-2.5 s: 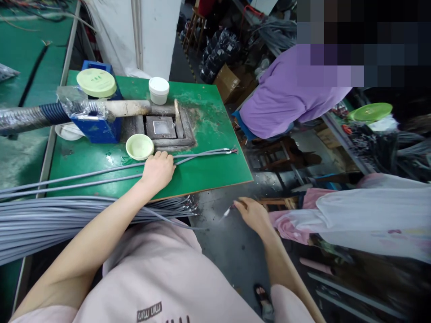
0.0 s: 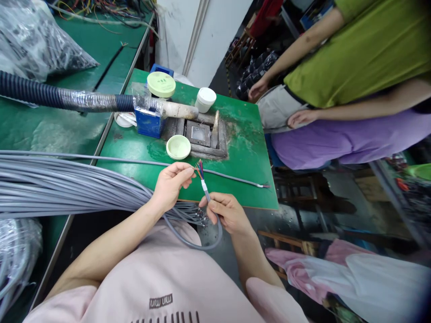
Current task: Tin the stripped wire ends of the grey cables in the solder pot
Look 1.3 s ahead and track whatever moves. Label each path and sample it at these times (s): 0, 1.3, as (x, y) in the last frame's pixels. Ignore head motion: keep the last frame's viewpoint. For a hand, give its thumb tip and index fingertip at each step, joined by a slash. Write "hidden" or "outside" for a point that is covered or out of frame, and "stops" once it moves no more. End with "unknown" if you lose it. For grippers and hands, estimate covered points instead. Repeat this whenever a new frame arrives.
left hand: (194, 171)/(192, 172) (209, 193)/(211, 195)
right hand: (207, 200)/(200, 206) (213, 192)/(204, 193)

